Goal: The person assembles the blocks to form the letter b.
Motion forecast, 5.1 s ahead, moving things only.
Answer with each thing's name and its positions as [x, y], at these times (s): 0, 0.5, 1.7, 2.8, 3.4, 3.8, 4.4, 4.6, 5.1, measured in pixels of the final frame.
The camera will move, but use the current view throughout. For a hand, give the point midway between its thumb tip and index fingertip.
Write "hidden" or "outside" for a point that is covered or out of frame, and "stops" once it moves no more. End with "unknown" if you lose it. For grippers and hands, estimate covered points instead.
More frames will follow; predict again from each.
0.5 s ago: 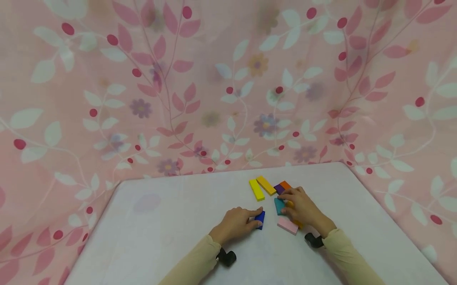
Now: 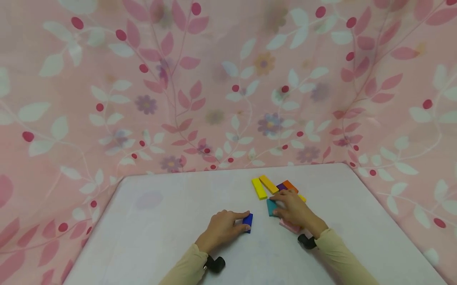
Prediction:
dark blue block: [248, 222] [234, 226] [229, 228] stops
teal block: [272, 207] [253, 209] [231, 210] stops
left hand: [250, 222] [235, 226] [230, 227] [227, 226] [227, 227] [227, 227] [232, 223] stops
right hand: [271, 207] [252, 210] [229, 210] stops

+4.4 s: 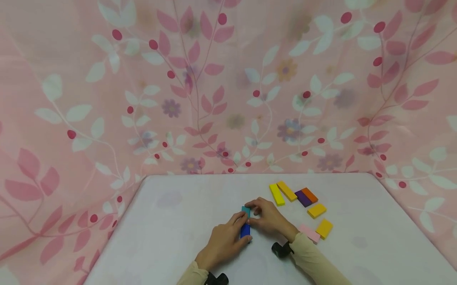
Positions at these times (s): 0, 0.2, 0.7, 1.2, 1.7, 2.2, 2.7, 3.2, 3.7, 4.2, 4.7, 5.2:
right hand: [244, 215] [244, 215] [244, 215] [243, 215] [243, 215] [244, 214] [244, 215] [253, 210] [294, 205] [300, 205] [302, 203] [292, 200]

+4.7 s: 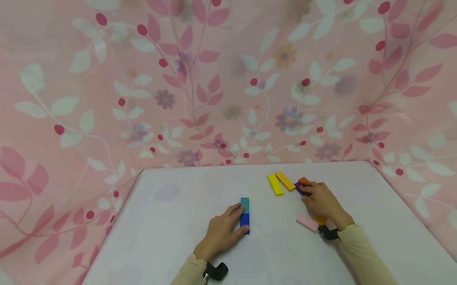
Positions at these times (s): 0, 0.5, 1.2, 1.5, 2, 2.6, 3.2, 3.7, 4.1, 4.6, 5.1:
long bright yellow block: [276, 184] [276, 184] [268, 184] [260, 183] [256, 187] [251, 190] [251, 188] [248, 188] stops
right hand: [300, 194] [290, 191] [272, 197] [261, 197] [256, 195] [251, 198] [251, 195] [248, 196] stops

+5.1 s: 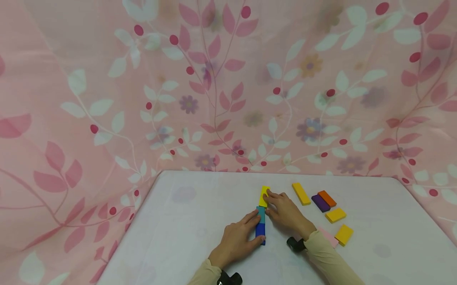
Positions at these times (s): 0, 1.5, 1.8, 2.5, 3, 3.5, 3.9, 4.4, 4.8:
long amber yellow block: [301, 193] [301, 193] [301, 193] [301, 193] [302, 193] [299, 195] [296, 196] [288, 202] [283, 200]
right hand: [264, 205] [263, 206] [263, 206] [269, 198] [296, 197] [297, 201] [293, 200] [283, 205] [284, 202]

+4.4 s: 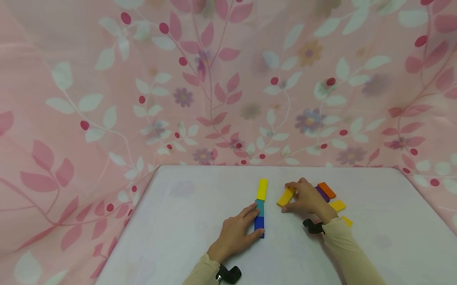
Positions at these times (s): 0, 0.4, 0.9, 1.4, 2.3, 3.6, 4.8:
long amber yellow block: [286, 196] [281, 194] [280, 195] [278, 196] [280, 194] [279, 192] [277, 191]
right hand: [282, 199] [282, 196] [282, 196] [280, 198] [284, 195] [283, 190] [274, 187]

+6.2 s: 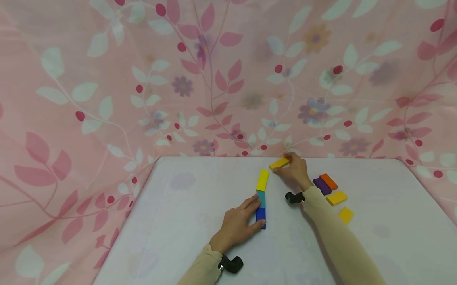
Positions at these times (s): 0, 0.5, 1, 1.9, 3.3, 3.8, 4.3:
long amber yellow block: [280, 163] [273, 163] [267, 163] stops
right hand: [279, 163] [273, 163] [272, 162] [269, 160] [265, 162] stops

